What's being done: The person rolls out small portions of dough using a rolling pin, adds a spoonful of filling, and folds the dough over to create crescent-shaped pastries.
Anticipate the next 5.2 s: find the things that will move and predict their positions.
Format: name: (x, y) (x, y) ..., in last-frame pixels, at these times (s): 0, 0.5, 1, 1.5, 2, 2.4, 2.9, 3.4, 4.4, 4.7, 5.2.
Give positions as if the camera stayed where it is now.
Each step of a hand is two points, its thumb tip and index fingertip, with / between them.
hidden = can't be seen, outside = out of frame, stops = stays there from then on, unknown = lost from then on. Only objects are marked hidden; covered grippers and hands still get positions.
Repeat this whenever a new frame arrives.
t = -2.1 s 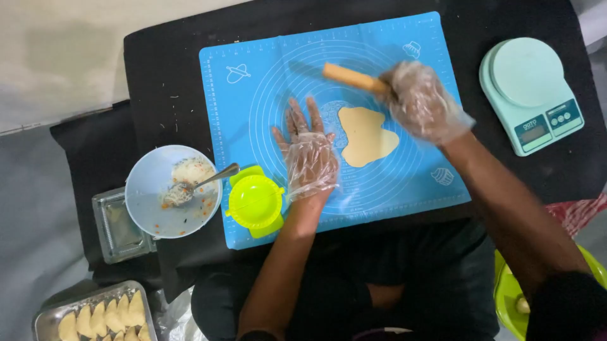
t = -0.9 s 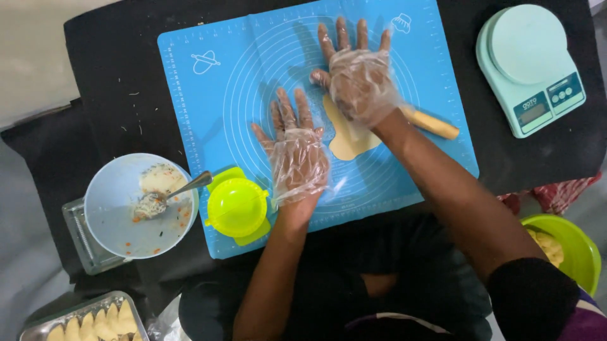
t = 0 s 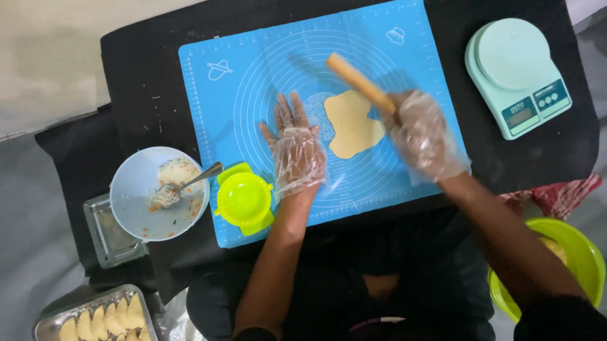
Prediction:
wooden rolling pin: (381, 100) (371, 118) (378, 83) (380, 112) (373, 120) (364, 90) (366, 75) (356, 118) (329, 132) (318, 132) (351, 127)
left hand: (316, 129)/(294, 95) (318, 125)/(293, 94) (316, 127)/(293, 96) (316, 128)/(294, 94) (354, 140)/(335, 98) (312, 116)/(301, 83) (334, 62)/(315, 41) (367, 70)/(343, 52) (316, 76)/(300, 41) (303, 75)/(286, 43) (341, 59)/(313, 27)
right hand: (383, 108)/(383, 99) (341, 110)/(352, 71) (345, 61)/(357, 22) (378, 116)/(387, 111) (367, 118)/(349, 91) (353, 60)/(349, 20) (371, 86)/(383, 45) (377, 145)/(378, 127) (360, 169)/(358, 136) (346, 172)/(345, 139) (360, 163)/(371, 129)

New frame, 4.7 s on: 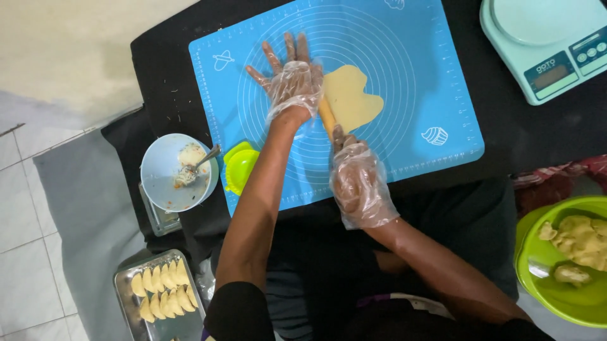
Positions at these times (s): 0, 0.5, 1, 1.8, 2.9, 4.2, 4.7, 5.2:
wooden rolling pin: (327, 117) (356, 109) (342, 116) (317, 123) (312, 123) (306, 125) (357, 120) (352, 102)
left hand: (316, 64)/(299, 36) (347, 43)/(321, 17) (344, 54)/(321, 25) (304, 64)/(281, 41) (296, 64)/(275, 41) (272, 79)/(256, 42) (325, 111)/(311, 83) (310, 74)/(288, 48)
right hand: (348, 154)/(344, 121) (359, 144)/(364, 110) (352, 147)/(351, 117) (336, 148)/(333, 130) (327, 156)/(325, 125) (345, 150)/(322, 120) (379, 118)/(366, 105) (343, 88)/(342, 55)

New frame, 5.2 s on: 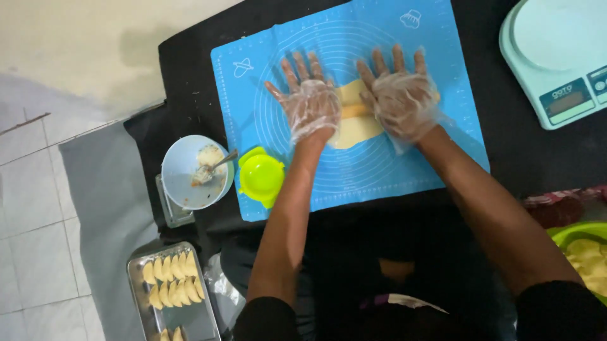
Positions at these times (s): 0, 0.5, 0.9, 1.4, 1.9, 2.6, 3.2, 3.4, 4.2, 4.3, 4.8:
wooden rolling pin: (370, 108) (360, 86) (363, 84) (368, 99) (370, 113) (369, 124) (367, 112) (362, 103) (368, 111) stops
small piece of dough: (358, 117) (358, 117) (358, 117) (355, 120) (352, 126) (353, 133) (351, 121) (349, 110) (356, 119) stops
blue silicone baking mat: (348, 104) (348, 104) (348, 104) (348, 104) (348, 104) (348, 104) (348, 104) (342, 96) (340, 111) (343, 117) (348, 125)
left hand: (330, 78)/(309, 51) (314, 35)/(294, 7) (330, 32)/outside (332, 81)/(316, 54) (333, 118)/(324, 91) (333, 137)/(325, 108) (337, 109)/(321, 86) (334, 91)/(317, 67) (336, 179)/(332, 164) (335, 182)/(332, 169) (341, 193)/(321, 191)
right hand: (363, 93)/(363, 60) (353, 47)/(352, 11) (354, 42)/(355, 7) (360, 82)/(363, 44) (363, 113)/(371, 76) (366, 130)/(367, 95) (361, 122)/(368, 71) (359, 93)/(368, 47) (429, 190)/(441, 166) (429, 192)/(439, 170) (433, 192)/(439, 176)

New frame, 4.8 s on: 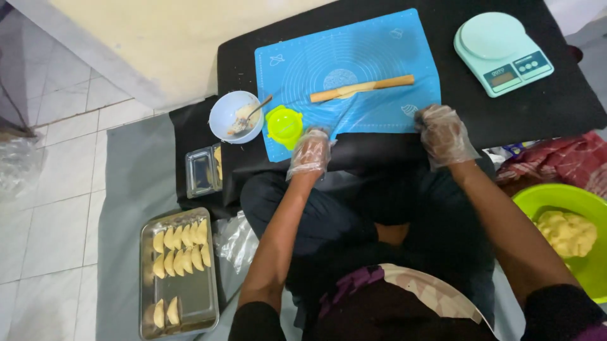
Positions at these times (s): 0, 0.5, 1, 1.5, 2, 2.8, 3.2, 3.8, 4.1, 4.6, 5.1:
wooden rolling pin: (363, 88) (363, 88) (363, 88) (363, 88) (363, 88) (363, 82) (355, 80) (351, 69) (357, 57) (343, 84) (338, 83)
small piece of dough: (353, 91) (353, 91) (353, 91) (353, 91) (353, 91) (357, 86) (357, 82) (347, 75) (347, 72) (356, 85) (350, 94)
blue silicone baking mat: (345, 85) (341, 81) (338, 77) (338, 77) (346, 63) stops
left hand: (339, 141)/(322, 139) (323, 136)/(328, 133) (338, 131)/(326, 125) (340, 151)/(330, 123) (332, 116)/(327, 96) (353, 84)/(342, 79) (352, 92)/(337, 72) (351, 78)/(339, 70) (345, 74)/(341, 66) (350, 89)/(345, 88) (351, 97)/(343, 86)
right hand: (412, 134)/(414, 119) (418, 124)/(419, 135) (411, 136)/(409, 114) (426, 126)/(414, 105) (404, 96)/(406, 81) (370, 91)/(384, 76) (375, 71)/(370, 62) (376, 81)/(378, 80) (372, 78)/(374, 51) (372, 71)/(370, 72) (350, 78)/(352, 78)

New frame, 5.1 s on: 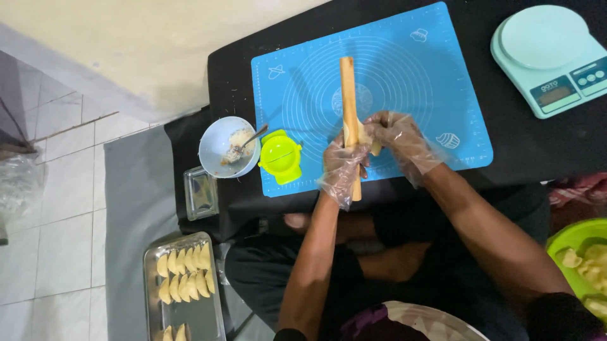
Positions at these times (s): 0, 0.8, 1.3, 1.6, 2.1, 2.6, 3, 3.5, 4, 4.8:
wooden rolling pin: (352, 131) (377, 132) (341, 134) (318, 113) (303, 118) stops
small piece of dough: (366, 137) (386, 135) (391, 150) (386, 127) (376, 101) (361, 106) (368, 121) (369, 111) (361, 118) (364, 119)
left hand: (367, 145)/(358, 130) (371, 139)/(370, 128) (333, 117)/(336, 117) (329, 100)/(316, 104) (353, 111)/(364, 85) (355, 96)/(353, 89) (365, 125)/(367, 109) (378, 111)/(367, 109) (362, 113)/(358, 110) (372, 120)/(363, 116)
right hand: (365, 129)/(368, 127) (408, 105)/(389, 110) (385, 139)/(386, 134) (397, 134)/(392, 112) (380, 91)/(378, 85) (354, 126)/(359, 75) (371, 117)/(375, 83) (370, 117)/(376, 108) (358, 109)/(366, 108) (378, 110)/(374, 111)

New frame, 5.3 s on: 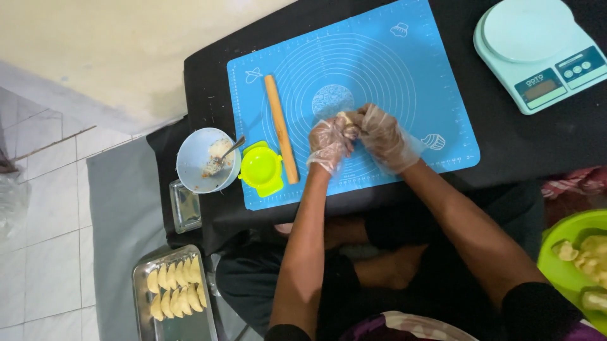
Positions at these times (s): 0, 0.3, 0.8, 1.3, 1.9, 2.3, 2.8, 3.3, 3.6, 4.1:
left hand: (340, 115)/(345, 122) (372, 127)/(350, 110) (360, 121)/(355, 124) (349, 118)/(349, 120) (355, 124)/(347, 123) (348, 118)/(346, 120) (356, 124)/(350, 125) (365, 128)/(353, 130) (347, 123)/(347, 129) (357, 126)/(353, 133)
right hand: (347, 121)/(345, 111) (344, 131)/(351, 126) (355, 118)/(360, 124) (347, 128)/(351, 117) (354, 121)/(358, 131) (348, 129)/(362, 136) (349, 128)/(361, 139) (352, 130)/(359, 139) (345, 140)/(350, 138) (357, 124)/(369, 141)

